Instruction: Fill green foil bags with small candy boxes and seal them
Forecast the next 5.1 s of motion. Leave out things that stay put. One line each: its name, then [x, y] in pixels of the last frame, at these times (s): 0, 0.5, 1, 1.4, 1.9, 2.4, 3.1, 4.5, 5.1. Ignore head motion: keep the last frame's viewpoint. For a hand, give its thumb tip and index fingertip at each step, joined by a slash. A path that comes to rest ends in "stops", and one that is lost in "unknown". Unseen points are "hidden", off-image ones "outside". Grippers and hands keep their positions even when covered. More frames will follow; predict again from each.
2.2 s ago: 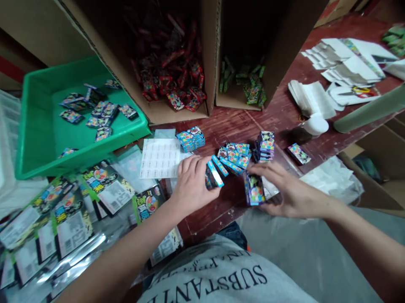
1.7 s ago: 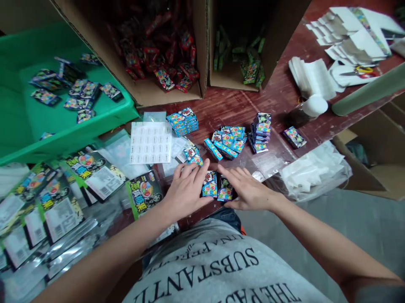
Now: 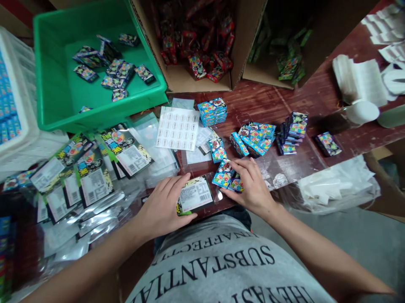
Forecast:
green foil bag: [182, 197] [189, 203] [194, 201] [192, 194] [199, 176] [199, 176] [199, 176] [202, 197] [203, 199]
purple candy box: [236, 182] [233, 203] [228, 199] hidden hidden hidden hidden hidden hidden
blue candy box: [223, 176] [221, 203] hidden hidden hidden hidden hidden hidden hidden
red candy box: [197, 66] [197, 66] [197, 66] [197, 66] [194, 67] [189, 66] [254, 182] [226, 191] hidden
green candy box: hidden hidden hidden hidden hidden [281, 73] [280, 174] [241, 192] [236, 194]
left hand: [193, 211]/[191, 176] [200, 214]/[201, 184] [202, 216]/[206, 185] [194, 207]/[199, 178] [191, 57]/[203, 52] [189, 61]/[186, 55] [255, 190]/[276, 171] [207, 210]/[211, 182] [208, 212]/[214, 183]
right hand: [223, 189]/[227, 164] [225, 218]/[217, 189] [235, 212]/[222, 187] [221, 210]/[220, 183] [280, 61]/[273, 49] [272, 92]/[277, 56] [282, 193]/[284, 170] [238, 214]/[228, 182] [242, 211]/[231, 182]

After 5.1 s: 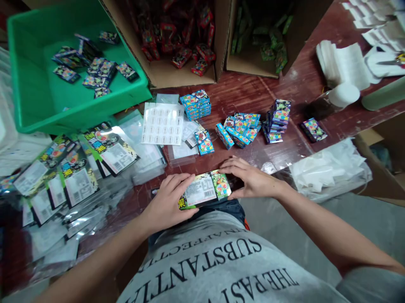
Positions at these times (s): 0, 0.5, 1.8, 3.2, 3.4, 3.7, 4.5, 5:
green foil bag: [189, 192] [189, 191] [159, 193] [150, 179] [158, 184] [155, 188] [174, 186] [174, 202]
left hand: [195, 205]/[198, 176] [189, 177]/[176, 153] [155, 168]/[159, 169] [155, 161]/[160, 160] [156, 163]/[161, 162] [157, 168]/[159, 169] [156, 200]/[152, 187] [167, 189]/[158, 169]
right hand: [227, 201]/[215, 173] [206, 170]/[202, 153] [171, 163]/[176, 166] [154, 153]/[146, 141] [162, 158]/[153, 141] [168, 160]/[142, 131] [188, 167]/[208, 133] [182, 169]/[194, 130]

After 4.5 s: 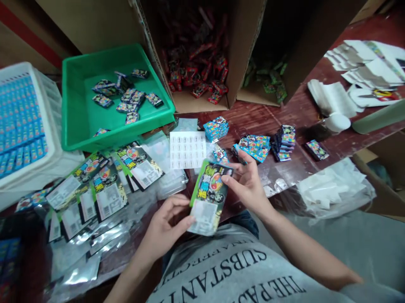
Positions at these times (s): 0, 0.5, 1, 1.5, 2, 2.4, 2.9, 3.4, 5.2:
green foil bag: [209, 198] [211, 212] [210, 220] [209, 220] [206, 218] [205, 218] [209, 219] [190, 226] hidden
left hand: [191, 211]/[186, 199] [201, 201]/[193, 182] [199, 197]/[194, 195] [200, 189]/[199, 192] [196, 184]/[195, 187] [195, 198]/[196, 191] [201, 192]/[202, 194] [181, 215]/[176, 189] [198, 224]/[199, 202]
right hand: [222, 181]/[236, 152] [215, 182]/[225, 150] [222, 193]/[224, 163] [216, 190]/[222, 155] [207, 180]/[217, 151] [209, 188]/[211, 155] [210, 191]/[212, 187] [192, 194]/[191, 190] [198, 184]/[200, 174]

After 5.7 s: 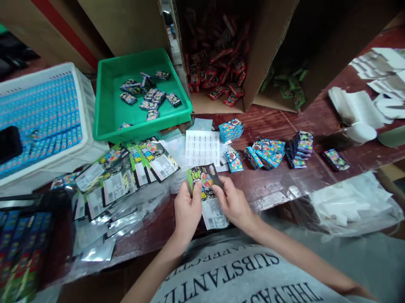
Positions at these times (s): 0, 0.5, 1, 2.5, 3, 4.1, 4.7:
green foil bag: [208, 197] [197, 208] [193, 198] [226, 178] [226, 178] [230, 197] [229, 196]
blue candy box: [234, 161] [234, 161] [234, 161] [243, 170] [245, 188] [252, 194] [251, 198]
purple candy box: hidden hidden hidden [270, 187] [263, 191] [271, 196] [267, 204]
left hand: [202, 183]/[200, 183] [179, 181]/[182, 178] [184, 173]/[184, 176] [246, 179]/[256, 150] [242, 203]/[247, 176] [232, 213]/[229, 185] [230, 209]/[227, 183]
right hand: [214, 188]/[214, 178] [208, 177]/[204, 173] [195, 171]/[197, 173] [262, 204]/[279, 165] [252, 206]/[255, 170] [264, 211]/[258, 180] [257, 212]/[259, 191]

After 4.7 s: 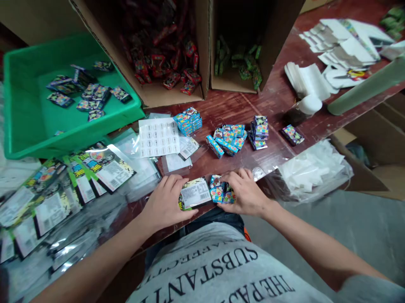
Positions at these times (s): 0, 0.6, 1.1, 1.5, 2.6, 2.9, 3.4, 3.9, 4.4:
green foil bag: [185, 195] [186, 197] [187, 194] [184, 183] [184, 183] [184, 183] [184, 183] [184, 183] [193, 185]
purple candy box: [230, 193] [215, 190] hidden hidden hidden hidden hidden hidden hidden
red candy box: hidden hidden hidden hidden [230, 180] [233, 176] [235, 173] [232, 175] [235, 181]
green candy box: hidden hidden hidden hidden [248, 166] [247, 170] [255, 164] [252, 169] [249, 178]
left hand: [194, 207]/[189, 181] [201, 209]/[196, 179] [194, 210]/[192, 178] [161, 77]/[165, 69] [225, 189]/[234, 166] [233, 186]/[236, 156] [242, 178]/[228, 172] [233, 186]/[230, 158] [202, 202]/[197, 169]
right hand: [220, 203]/[221, 182] [226, 205]/[216, 182] [206, 213]/[207, 190] [236, 79]/[235, 65] [252, 181]/[257, 169] [247, 186]/[239, 152] [259, 180]/[266, 169] [248, 199]/[249, 153] [242, 198]/[232, 164]

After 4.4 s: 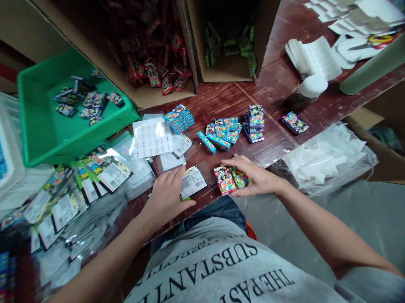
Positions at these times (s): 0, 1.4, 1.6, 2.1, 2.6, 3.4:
green foil bag: [180, 185] [166, 203] [154, 204] [128, 216] [140, 204] [120, 198]
left hand: [195, 201]/[188, 168] [169, 185]/[165, 171] [161, 186]/[155, 176] [148, 186]/[153, 188] [159, 178]/[161, 179] [147, 180]/[153, 180]
right hand: [233, 197]/[221, 162] [191, 182]/[186, 171] [184, 179]/[193, 165] [171, 185]/[171, 181] [168, 176]/[176, 175] [155, 170]/[156, 167]

